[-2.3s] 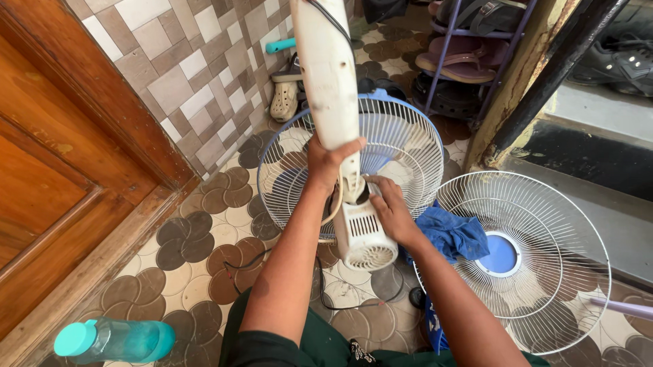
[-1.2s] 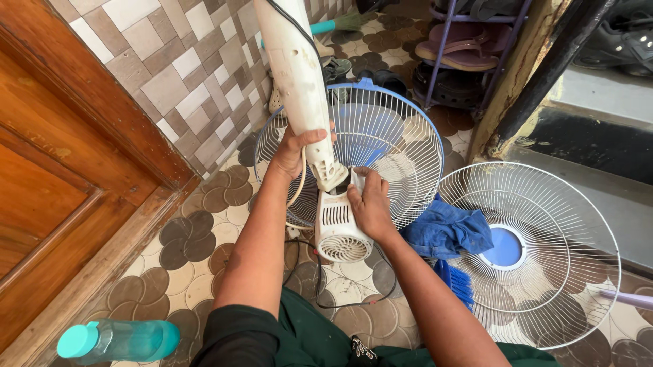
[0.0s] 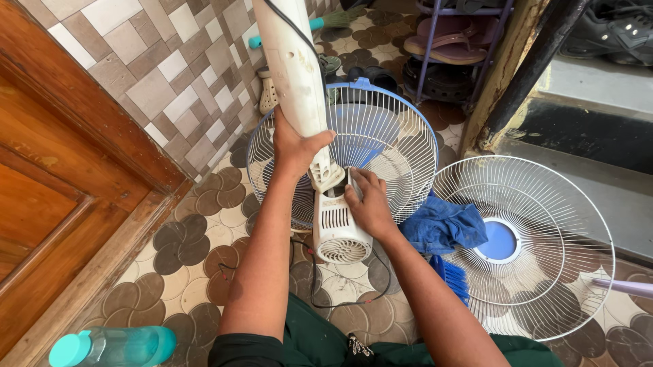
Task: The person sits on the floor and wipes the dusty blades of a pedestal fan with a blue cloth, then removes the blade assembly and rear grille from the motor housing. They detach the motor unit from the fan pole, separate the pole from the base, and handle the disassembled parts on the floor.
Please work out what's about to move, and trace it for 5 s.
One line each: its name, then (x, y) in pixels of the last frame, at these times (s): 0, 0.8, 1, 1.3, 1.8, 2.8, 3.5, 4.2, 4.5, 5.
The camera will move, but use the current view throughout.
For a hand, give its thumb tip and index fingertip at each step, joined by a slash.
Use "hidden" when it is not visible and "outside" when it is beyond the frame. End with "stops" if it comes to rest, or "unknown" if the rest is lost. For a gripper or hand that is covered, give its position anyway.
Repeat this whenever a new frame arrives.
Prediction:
white pedestal fan with pole, motor and blue-rimmed grille: (320, 148) (320, 149) (340, 155) (329, 161) (322, 163) (350, 159) stops
blue-bristled broom with lilac handle: (451, 279) (451, 279) (469, 298) (526, 301) (497, 296) stops
left hand: (331, 133)/(298, 101) (325, 128)/(306, 98) (344, 137)/(324, 97) (334, 151)/(315, 114) (326, 168)/(315, 119) (351, 180)/(351, 127) stops
right hand: (347, 190)/(353, 170) (404, 289)/(415, 252) (403, 281)/(415, 249) (455, 273)/(459, 248) (384, 235)/(385, 220) (348, 198)/(355, 197) (353, 201)/(353, 195) (349, 198)/(358, 199) (351, 195)/(357, 198) (356, 198)/(357, 193)

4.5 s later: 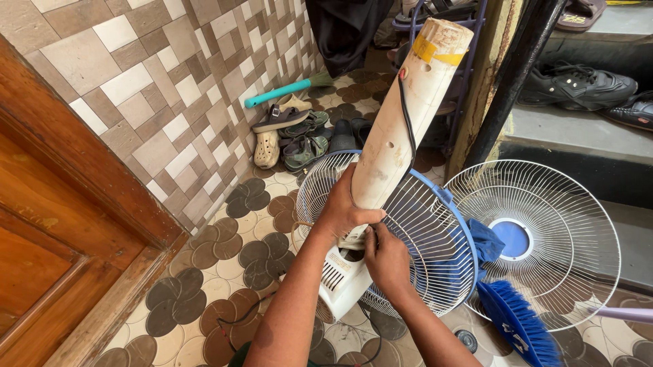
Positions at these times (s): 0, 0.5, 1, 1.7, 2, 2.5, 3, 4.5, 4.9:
white pedestal fan with pole, motor and blue-rimmed grille: (371, 196) (369, 194) (361, 191) (370, 187) (371, 187) (369, 192) (358, 193) (352, 185) (354, 184)
left hand: (380, 214)/(373, 168) (377, 213)/(371, 166) (369, 208)/(361, 163) (383, 200)/(370, 160) (384, 201)/(373, 160) (381, 208)/(369, 164) (368, 210)/(357, 167) (367, 191)/(343, 162) (370, 191)/(347, 159)
right hand: (369, 230)/(373, 234) (373, 234)/(373, 228) (367, 263)/(362, 242) (368, 266)/(359, 247) (374, 267)/(364, 255) (373, 260)/(372, 253) (341, 289)/(361, 251) (335, 279)/(341, 248) (337, 279)/(337, 244)

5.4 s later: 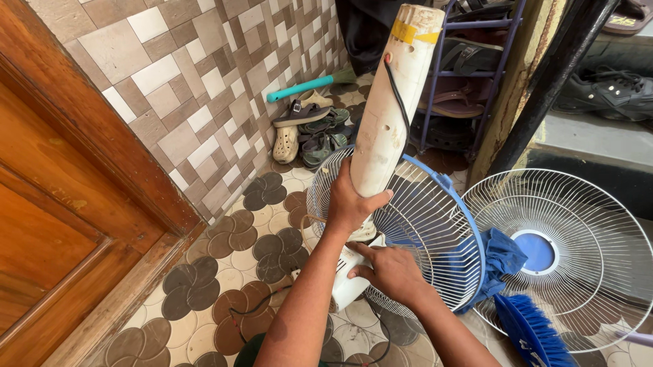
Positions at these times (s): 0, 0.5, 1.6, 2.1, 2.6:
white pedestal fan with pole, motor and blue-rimmed grille: (372, 183) (367, 184) (379, 188) (391, 188) (374, 178)
left hand: (388, 193)/(367, 160) (384, 194)/(363, 161) (399, 191)/(368, 165) (414, 188)/(375, 158) (396, 179)/(361, 155)
right hand: (349, 273)/(349, 242) (350, 277)/(355, 242) (387, 263)/(398, 240) (405, 255)/(410, 227) (402, 268)/(384, 249)

